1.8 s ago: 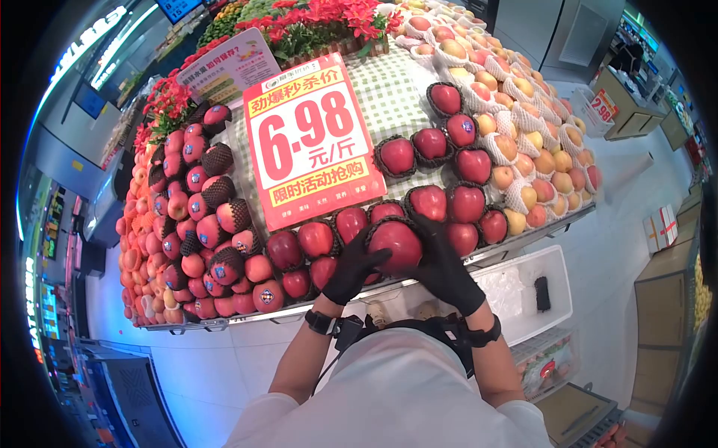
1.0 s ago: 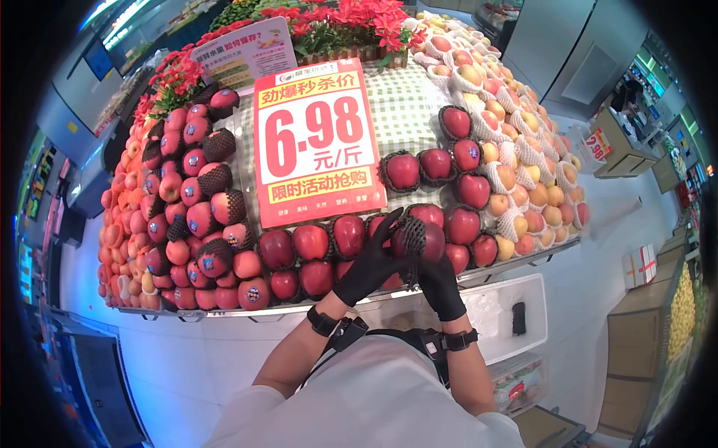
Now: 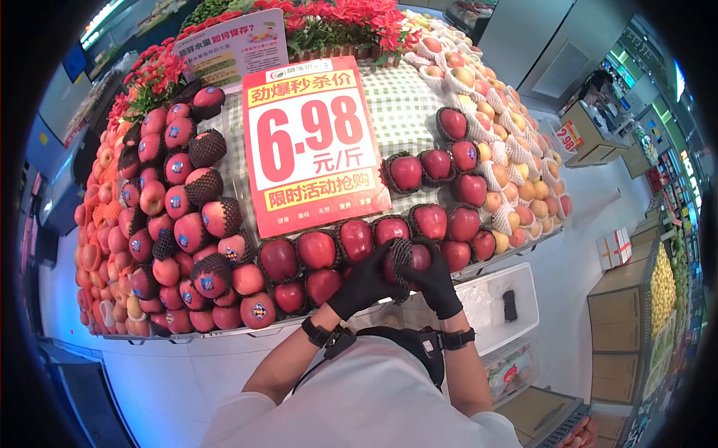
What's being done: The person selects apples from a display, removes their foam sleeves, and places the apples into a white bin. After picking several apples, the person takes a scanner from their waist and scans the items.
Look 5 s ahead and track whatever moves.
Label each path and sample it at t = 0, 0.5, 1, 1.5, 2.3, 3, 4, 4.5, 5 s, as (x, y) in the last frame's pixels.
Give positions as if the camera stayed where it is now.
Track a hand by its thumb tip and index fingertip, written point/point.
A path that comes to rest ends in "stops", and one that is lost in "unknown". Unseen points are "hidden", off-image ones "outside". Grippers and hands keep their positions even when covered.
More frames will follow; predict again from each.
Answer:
dark red apple in black foam net: (407, 262) (406, 259) (419, 239) (437, 218) (419, 115) (422, 126) stops
left hand: (406, 293)/(396, 240) (401, 290)/(389, 233) (413, 268)/(408, 218) (430, 250)/(420, 201) (393, 232)/(381, 208) (388, 234)/(378, 216) (371, 244)/(362, 229) (361, 239)/(359, 229) (364, 223)/(363, 222)
right hand: (401, 269)/(413, 241) (401, 262)/(413, 234) (410, 254)/(417, 216) (431, 229)/(437, 196) (414, 116)/(423, 103) (427, 128)/(438, 105) (409, 118)/(425, 107) (439, 117)/(442, 108) (517, 193)/(519, 201)

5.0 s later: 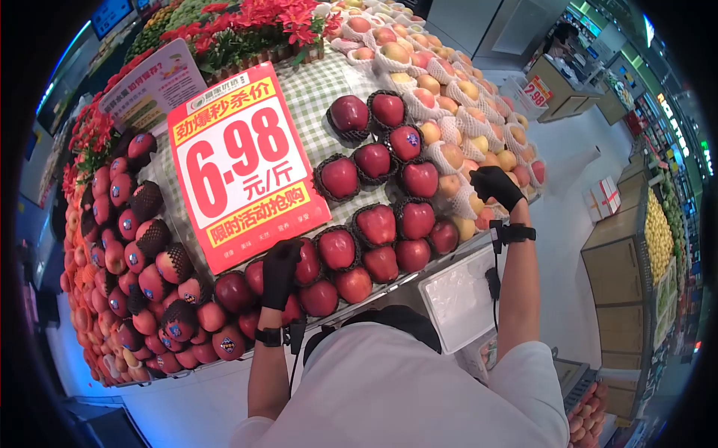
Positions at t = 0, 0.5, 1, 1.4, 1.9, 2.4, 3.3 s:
left hand: (299, 246)/(300, 244) (315, 272)/(318, 272) (309, 298)/(311, 312) (330, 324)/(337, 338) (370, 354)/(369, 354) (381, 387)/(387, 400) (373, 407)/(370, 400)
right hand: (471, 176)/(475, 185) (452, 285)/(457, 293) (443, 338)/(441, 328) (451, 320)/(456, 311) (465, 315)/(466, 320) (467, 335)/(467, 336) (470, 349)/(468, 350)

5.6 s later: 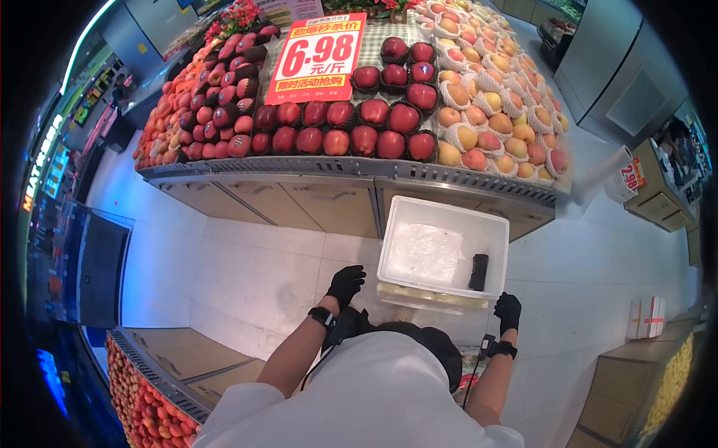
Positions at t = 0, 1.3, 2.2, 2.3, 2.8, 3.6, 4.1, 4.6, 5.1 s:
white foam bin: (443, 248) (456, 246) (424, 249) (420, 251) (388, 250) (398, 242) stops
left hand: (359, 279)/(362, 266) (392, 289)/(399, 278) (354, 289)/(362, 280) (349, 290)/(356, 280) (323, 293)/(326, 286) (336, 277)/(338, 262) (330, 286)/(338, 264) stops
right hand: (500, 295)/(499, 294) (506, 288)/(514, 279) (475, 290)/(485, 280) (469, 292)/(480, 282) (444, 288)/(455, 278) (446, 294)/(460, 289) (439, 300)/(465, 286) (445, 301)/(471, 290) (447, 304)/(470, 287)

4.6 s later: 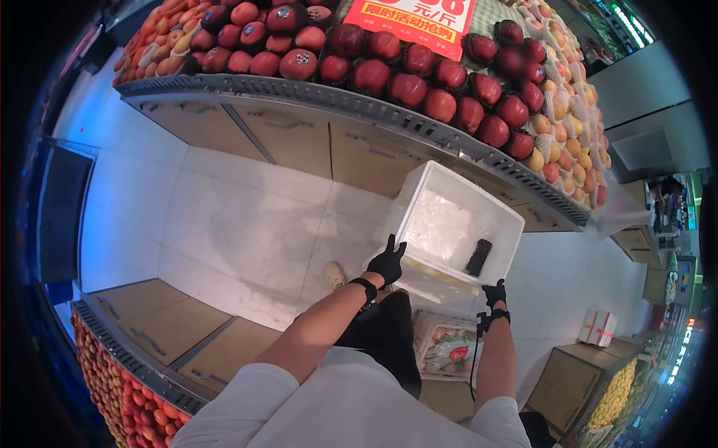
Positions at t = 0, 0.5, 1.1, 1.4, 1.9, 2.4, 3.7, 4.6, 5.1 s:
white foam bin: (458, 225) (457, 228) (430, 240) (399, 241) (424, 242) (438, 253) (454, 277) (458, 270) (455, 277)
left hand: (392, 267)/(404, 243) (392, 268)/(403, 247) (358, 281)/(365, 267) (331, 287)/(335, 274) (353, 263)/(358, 249) (369, 253)/(379, 232) (392, 297)/(394, 277) (383, 303)/(403, 286) (376, 307)/(396, 292)
right hand: (480, 287)/(500, 280) (481, 290)/(503, 278) (454, 299)/(480, 285) (440, 294)/(464, 281) (448, 313)/(448, 316) (435, 331)/(449, 320) (471, 329)/(473, 332) (481, 323)/(499, 322) (479, 325)/(497, 323)

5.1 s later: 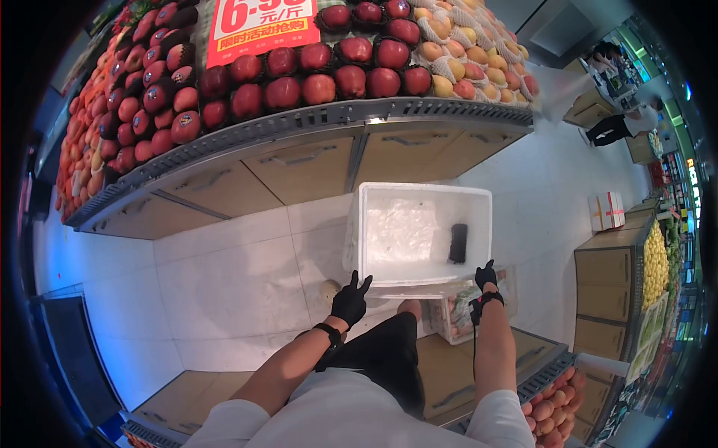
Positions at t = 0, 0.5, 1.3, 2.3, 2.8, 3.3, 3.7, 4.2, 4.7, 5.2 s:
white foam bin: (424, 235) (374, 227) (255, 220) (250, 220) (248, 221) (239, 218) (236, 218) (225, 216) stops
left hand: (358, 301)/(370, 277) (315, 294)/(316, 278) (212, 279)/(212, 278) (208, 276)/(208, 279) (204, 278)/(204, 278) (192, 269)/(193, 270) (189, 273)/(189, 269) (169, 254)/(175, 259) (220, 221)/(232, 218) (235, 234)/(237, 237)
right hand: (477, 269)/(495, 258) (445, 258)/(453, 246) (324, 238)/(334, 227) (319, 233)/(331, 240) (321, 247)/(329, 247) (308, 255)/(318, 245) (311, 259)/(319, 247) (315, 240)/(313, 222) (232, 188)/(223, 195) (252, 202)/(233, 204)

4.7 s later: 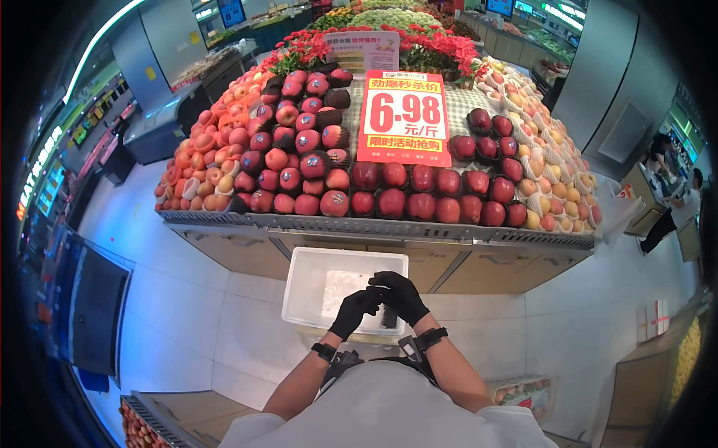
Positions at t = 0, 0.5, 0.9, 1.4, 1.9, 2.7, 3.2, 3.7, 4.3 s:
left hand: (369, 295)/(375, 294) (374, 307)/(375, 309) (366, 302)/(368, 304) (320, 289)/(323, 289) (296, 284)/(298, 283) (288, 289)/(292, 286) (291, 287)/(294, 284) (283, 272)/(290, 269) (278, 266)/(280, 271)
right hand: (391, 275)/(380, 277) (411, 291)/(393, 287) (388, 296)/(374, 292) (339, 291)/(330, 284) (307, 290)/(299, 284) (287, 294)/(287, 288) (282, 289)/(286, 295) (286, 272)/(277, 271) (281, 288)/(277, 288)

